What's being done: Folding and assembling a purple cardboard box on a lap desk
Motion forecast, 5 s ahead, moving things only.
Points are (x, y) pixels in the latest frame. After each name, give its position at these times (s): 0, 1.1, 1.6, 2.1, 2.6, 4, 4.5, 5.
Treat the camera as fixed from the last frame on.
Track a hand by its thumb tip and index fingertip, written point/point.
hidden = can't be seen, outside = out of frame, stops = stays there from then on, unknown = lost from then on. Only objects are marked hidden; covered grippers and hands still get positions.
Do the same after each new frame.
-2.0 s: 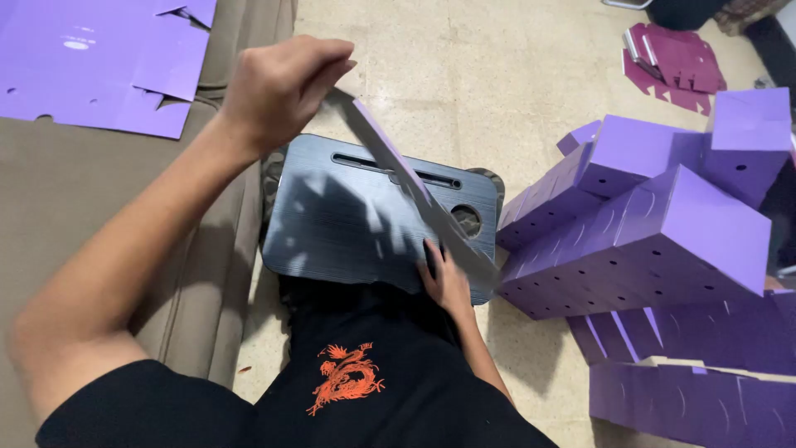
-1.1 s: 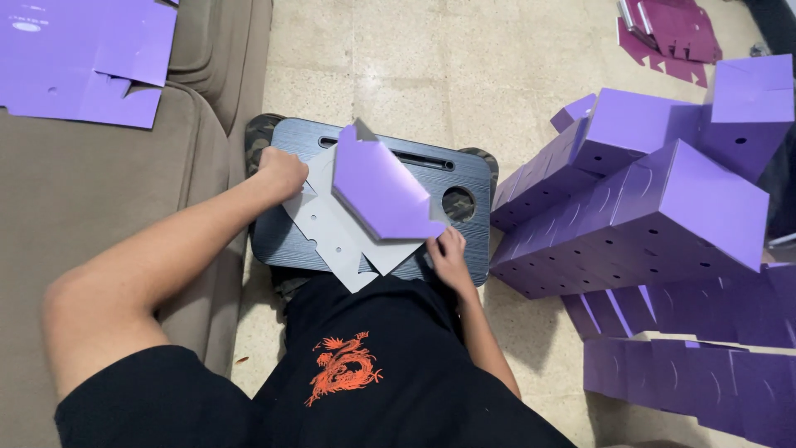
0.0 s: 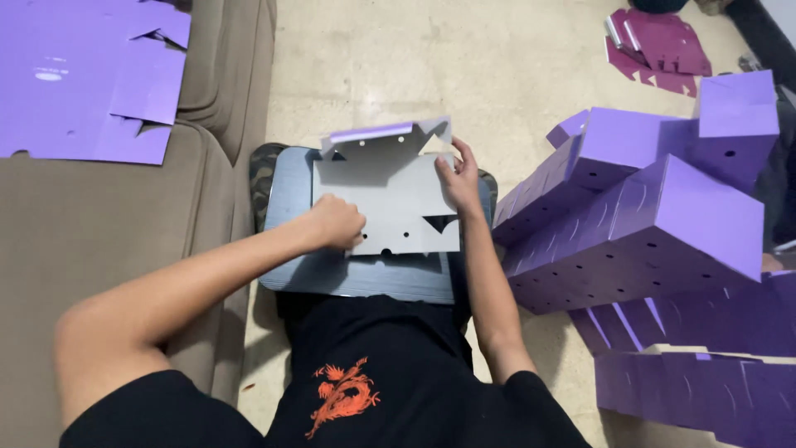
purple cardboard box blank with grey inside: (388, 189) (384, 218) (367, 216) (371, 215) (360, 217) stops
left hand: (358, 236)/(350, 228) (458, 272)/(456, 256) (428, 251)/(427, 220) (427, 262)/(427, 233) (416, 230)/(416, 197) (420, 231)/(425, 218) stops
right hand: (438, 158)/(450, 137) (401, 160)/(395, 149) (444, 246)/(443, 228) (439, 263)/(451, 235) (400, 275)/(417, 232) (419, 256)/(416, 247) stops

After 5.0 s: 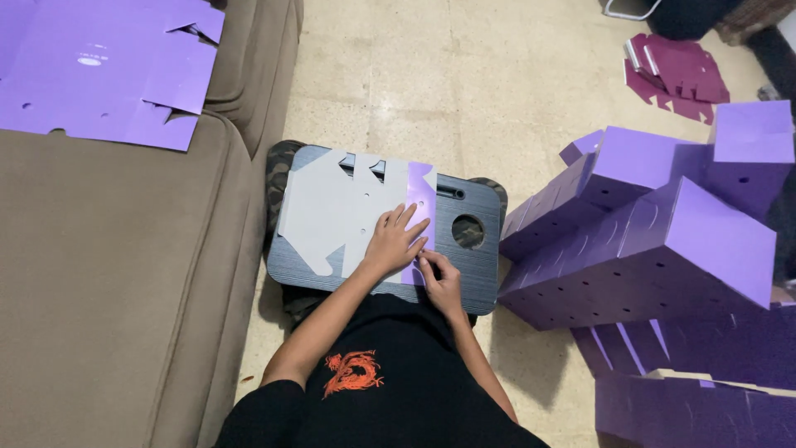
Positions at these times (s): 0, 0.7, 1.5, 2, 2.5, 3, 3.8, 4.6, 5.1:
left hand: (426, 240)/(429, 222) (424, 238)/(429, 221) (425, 239)/(429, 222) (425, 239)/(429, 223) (426, 242)/(430, 226) (427, 239)/(430, 225) (440, 248)/(428, 231) (442, 230)/(438, 220) (361, 223)/(365, 202)
right hand: (422, 259)/(419, 255) (420, 259)/(417, 256) (431, 244)/(436, 249) (430, 231)/(435, 235) (437, 211)/(441, 214) (431, 233)/(435, 237) (441, 194)/(443, 196) (453, 192)/(453, 193) (452, 192)/(452, 192)

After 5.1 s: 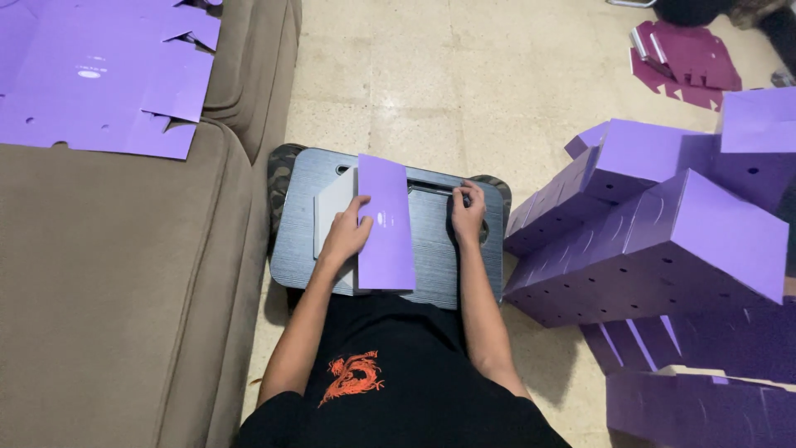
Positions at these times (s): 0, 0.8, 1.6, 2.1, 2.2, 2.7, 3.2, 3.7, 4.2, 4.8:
purple cardboard box blank with grey inside: (376, 227) (386, 226) (397, 229) (395, 226) (394, 225) stops
left hand: (364, 223)/(368, 202) (386, 228)/(358, 194) (388, 227)/(382, 206) (415, 234)/(419, 215) (417, 233)/(414, 212) (413, 228)/(405, 205) (414, 229)/(405, 206) (419, 231)/(404, 207) (421, 233)/(405, 208) (412, 226)/(409, 214)
right hand: (456, 189)/(456, 190) (453, 190)/(454, 192) (425, 212)/(426, 208) (410, 249)/(413, 230) (414, 247)/(416, 232) (417, 243)/(424, 248) (419, 212)/(423, 217) (419, 195)/(424, 201) (420, 192)/(426, 196) (407, 265)/(412, 245)

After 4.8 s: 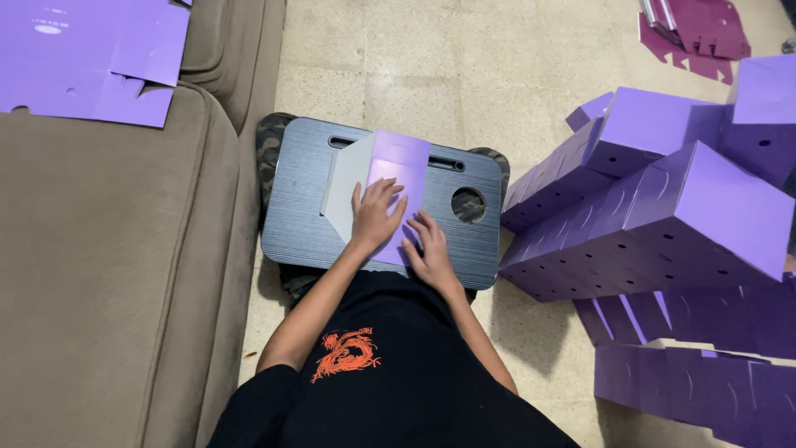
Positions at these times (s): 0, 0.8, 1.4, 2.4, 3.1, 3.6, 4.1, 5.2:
purple cardboard box blank with grey inside: (383, 195) (412, 202) (406, 198) stops
left hand: (407, 201)/(404, 189) (335, 172)/(339, 171) (339, 198)/(327, 182) (395, 236)/(397, 231) (359, 212)/(355, 215) (365, 195)/(359, 199) (373, 164)/(366, 163) (387, 236)/(383, 209)
right hand: (402, 241)/(407, 220) (488, 213)/(457, 200) (479, 212)/(452, 204) (401, 233)/(410, 208) (399, 234)/(408, 210) (400, 236)/(408, 212) (401, 236)/(408, 213) (411, 220)/(411, 201)

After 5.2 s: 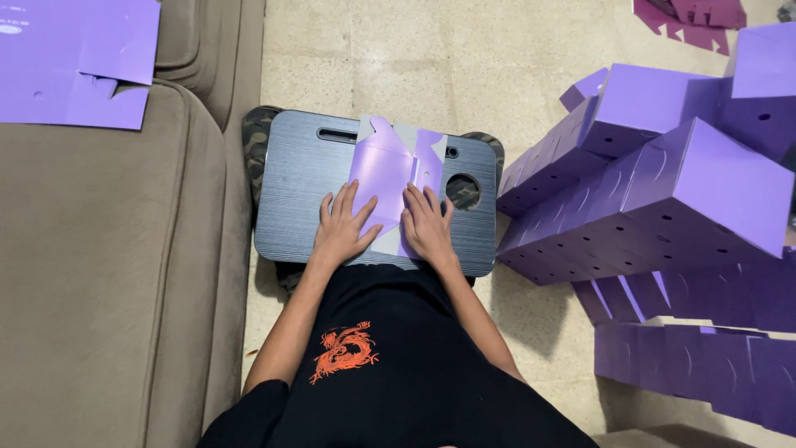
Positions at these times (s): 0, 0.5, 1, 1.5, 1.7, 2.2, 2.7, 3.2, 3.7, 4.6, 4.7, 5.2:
purple cardboard box blank with grey inside: (394, 184) (395, 189) (395, 187) (393, 188) (394, 188) (393, 188) (387, 186) (363, 179) (359, 168) (353, 158) (354, 151) (354, 151)
left hand: (382, 227)/(376, 200) (382, 228)/(375, 201) (385, 230)/(375, 199) (391, 252)/(374, 197) (391, 251)/(374, 197) (390, 240)/(372, 193) (332, 197)/(327, 180) (384, 216)/(380, 193) (387, 209)/(371, 172) (371, 172)/(362, 151) (366, 165)/(362, 147) (370, 172)/(354, 147)
right hand: (405, 210)/(404, 190) (409, 188)/(408, 170) (410, 177)/(409, 161) (405, 177)/(418, 158) (408, 174)/(424, 157) (414, 175)/(426, 156) (406, 183)/(429, 154) (400, 185)/(422, 156) (454, 191)/(466, 157) (438, 220)/(448, 194) (434, 217)/(445, 187) (440, 199)/(445, 180)

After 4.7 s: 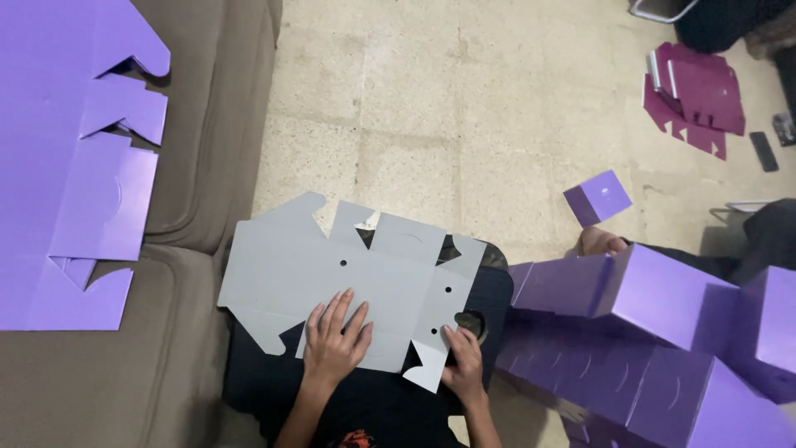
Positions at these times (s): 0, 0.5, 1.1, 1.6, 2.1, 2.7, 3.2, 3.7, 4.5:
purple cardboard box blank with grey inside: (356, 286) (355, 284) (344, 290) (355, 305) (349, 296) (342, 308) (341, 325) (352, 307) (367, 301)
left hand: (369, 321)/(367, 304) (371, 323)/(358, 302) outside/(461, 446) (440, 361)/(429, 339) (442, 358)/(445, 351) (365, 410)/(372, 396) (337, 440)/(342, 419) (327, 442)/(332, 416) (422, 375)/(422, 348)
right hand: (430, 359)/(446, 329) (439, 341)/(446, 316) (449, 334)/(452, 328) (450, 345)/(464, 328) (424, 339)/(424, 332) (421, 337)/(420, 344) (442, 356)/(423, 343) (450, 349)/(430, 333) (468, 339)/(454, 335)

